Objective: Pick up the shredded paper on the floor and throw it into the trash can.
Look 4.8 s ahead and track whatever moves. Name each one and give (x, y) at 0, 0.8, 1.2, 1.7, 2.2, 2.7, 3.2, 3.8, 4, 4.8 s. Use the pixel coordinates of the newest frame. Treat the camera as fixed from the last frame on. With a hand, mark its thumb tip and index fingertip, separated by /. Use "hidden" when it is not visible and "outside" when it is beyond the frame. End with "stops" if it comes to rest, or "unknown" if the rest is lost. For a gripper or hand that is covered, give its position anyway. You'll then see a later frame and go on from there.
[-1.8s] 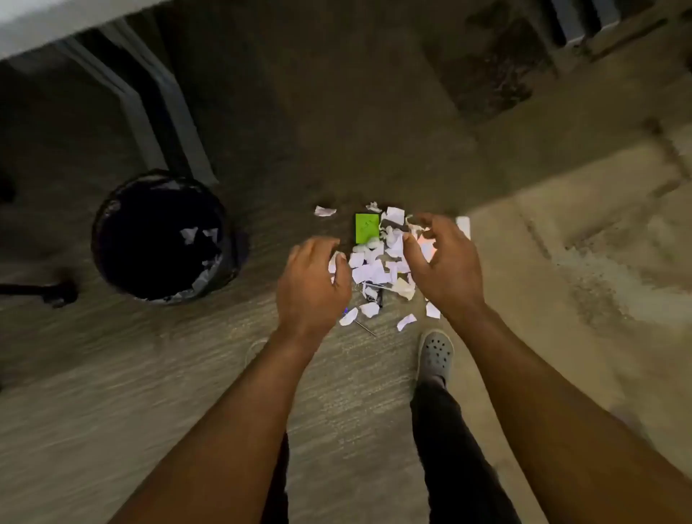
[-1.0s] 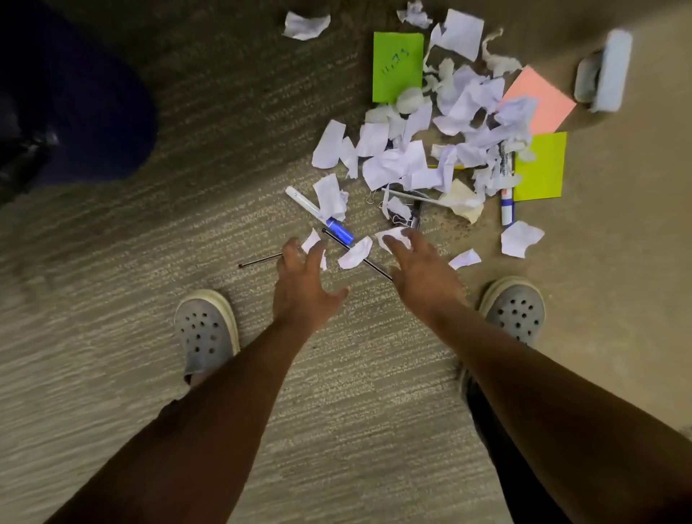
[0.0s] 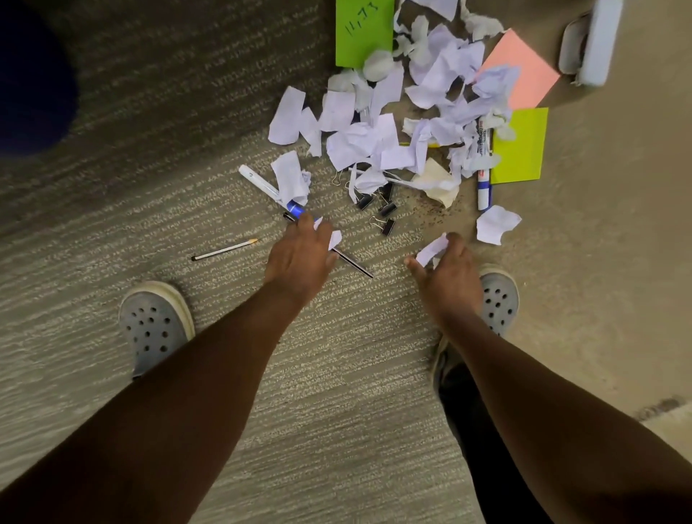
small white paper scraps: (431, 251) (391, 242) outside outside hidden hidden hidden hidden hidden hidden
bunch of white paper scraps: (290, 177) (290, 177) (290, 177) (290, 177) (290, 177) (290, 177) (291, 164) (291, 122) (299, 126) (213, 134)
bunch of large white paper scraps: (374, 144) (374, 144) (374, 144) (374, 144) (374, 144) (374, 144) (374, 144) (374, 144) (376, 142) (385, 94)
left hand: (332, 253)/(325, 226) (277, 240)/(286, 215) unknown
right hand: (409, 259)/(448, 236) (414, 238)/(401, 241) outside outside outside (420, 228)/(445, 206) (482, 234)/(490, 209) (397, 182)/(429, 135) (372, 155)/(402, 118) (379, 103)/(379, 103)

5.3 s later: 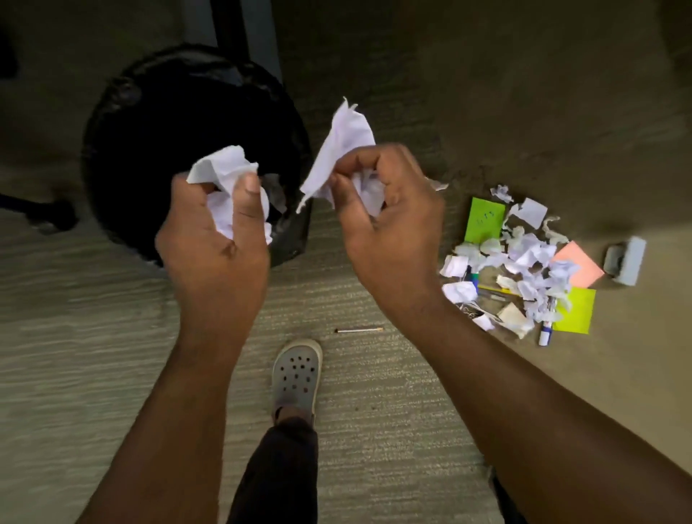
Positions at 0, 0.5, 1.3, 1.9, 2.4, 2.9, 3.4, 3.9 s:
crumpled white paper scraps: (428, 183) (428, 183) (428, 183) (428, 183) (441, 183) (454, 251) (439, 262) (432, 279)
crumpled off-white paper scraps: (481, 253) (481, 253) (481, 253) (481, 253) (468, 252) (469, 254) (493, 261) (495, 267)
left hand: (240, 174)/(230, 168) (174, 183)/(177, 186) (424, 276)/(423, 270) (452, 267)/(451, 247) (444, 213)/(442, 183) (457, 274)/(449, 260) (433, 277)/(444, 255) (423, 275)/(430, 276)
right hand: (343, 178)/(346, 175) (212, 192)/(197, 159) (473, 286)/(467, 282) (492, 288)/(508, 265) (456, 257)/(482, 244) (478, 256)/(481, 246) (498, 266)/(504, 262) (512, 264)/(497, 257)

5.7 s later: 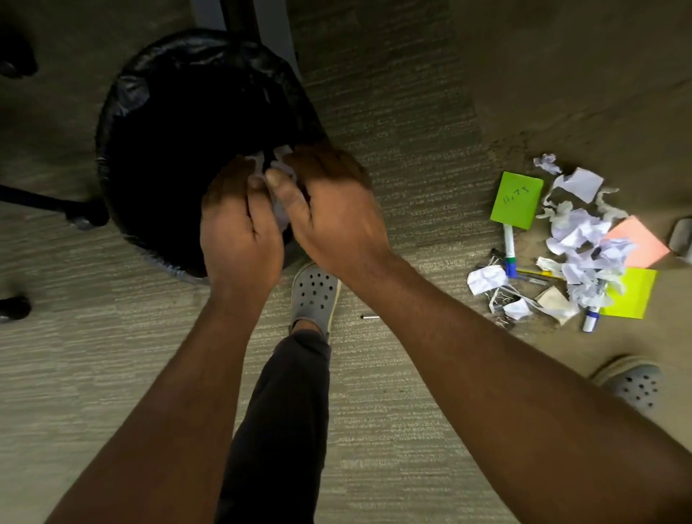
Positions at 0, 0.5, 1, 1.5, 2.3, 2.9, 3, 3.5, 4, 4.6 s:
folded white paper scraps: (487, 279) (487, 279) (489, 275) (498, 288) (515, 303) (480, 246) (438, 219) (137, 176) hidden hidden
white paper strip and scraps: (589, 294) (589, 294) (589, 294) (593, 293) (575, 299) (581, 245) (536, 206) (177, 133) (268, 165) hidden
left hand: (247, 184)/(248, 176) (486, 300)/(485, 288) (486, 307)/(501, 276) (504, 293)/(502, 280) (521, 308)/(520, 294) (496, 249)/(507, 239) (458, 221)/(472, 206) (160, 163)/(161, 164) (211, 182)/(216, 165) (467, 192)/(463, 174)
right hand: (275, 172)/(288, 168) (534, 290)/(521, 288) (561, 324)/(567, 299) (568, 311)/(584, 293) (586, 306)/(579, 298) (575, 257)/(582, 246) (536, 229)/(550, 208) (205, 174)/(200, 170) (250, 214)/(249, 196) (514, 250)/(517, 238)

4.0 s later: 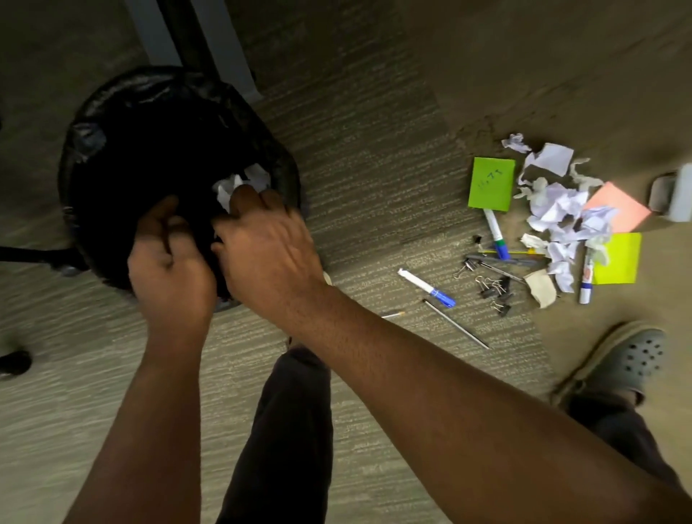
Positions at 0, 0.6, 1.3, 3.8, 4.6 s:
large bunch of shredded paper: (564, 210) (564, 210) (568, 211) (260, 185) hidden
left hand: (172, 217)/(178, 199) (429, 188)/(423, 170) (556, 233)/(562, 189) (221, 165)/(223, 145) (511, 217)/(507, 195)
right hand: (217, 243)/(214, 224) (491, 235)/(493, 223) (554, 230)/(575, 216) (283, 180)/(283, 133) (567, 220)/(576, 201)

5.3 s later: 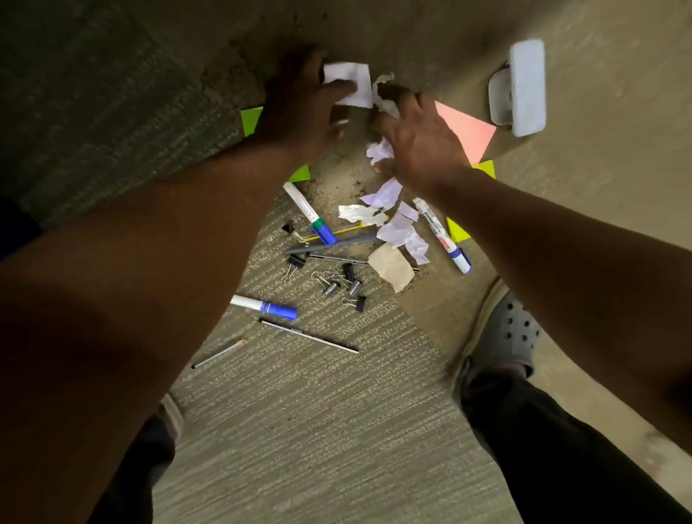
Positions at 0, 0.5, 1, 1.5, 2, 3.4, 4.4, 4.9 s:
square white paper scrap: (348, 83) (335, 86) (219, 176) outside hidden hidden hidden hidden
twisted white paper scraps: (384, 97) (390, 130) (354, 163) outside hidden hidden hidden hidden
bunch of white paper scraps: (378, 201) (378, 201) (378, 201) (378, 201) (378, 201) (392, 199) (372, 186) (399, 194)
beige paper scrap with white scraps: (391, 266) (391, 266) (391, 266) (391, 266) (391, 266) (391, 266) (454, 207) (447, 175)
left hand: (337, 121)/(345, 78) (313, 105)/(326, 105) (218, 197)/(224, 196) outside outside (380, 237)/(400, 188) (364, 193)/(378, 172) (378, 186)/(374, 196)
right hand: (383, 161)/(378, 119) (387, 133)/(387, 120) (341, 174)/(353, 157) outside outside (379, 278)/(402, 218) (450, 218)/(455, 199) (449, 185)/(456, 174)

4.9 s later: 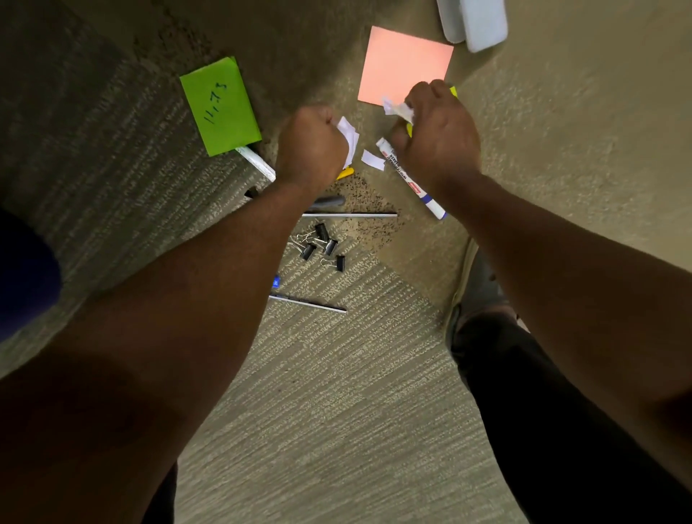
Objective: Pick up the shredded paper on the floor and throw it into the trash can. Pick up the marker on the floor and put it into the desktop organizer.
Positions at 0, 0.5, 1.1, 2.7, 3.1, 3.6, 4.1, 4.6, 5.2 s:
bunch of white paper scraps: (347, 138) (366, 161) (327, 236) hidden hidden hidden hidden hidden hidden
beige paper scrap with white scraps: (400, 110) (412, 172) (380, 198) hidden hidden hidden hidden hidden hidden
white marker with blue cap: (275, 282) (275, 282) (275, 282) (275, 282) (275, 282) (275, 282) (275, 282) (275, 282) (230, 265)
left hand: (326, 134)/(320, 144) (383, 170)/(368, 148) (319, 189)/(323, 199) unknown
right hand: (404, 121)/(412, 108) (407, 173)/(416, 173) (376, 208)/(371, 197) unknown

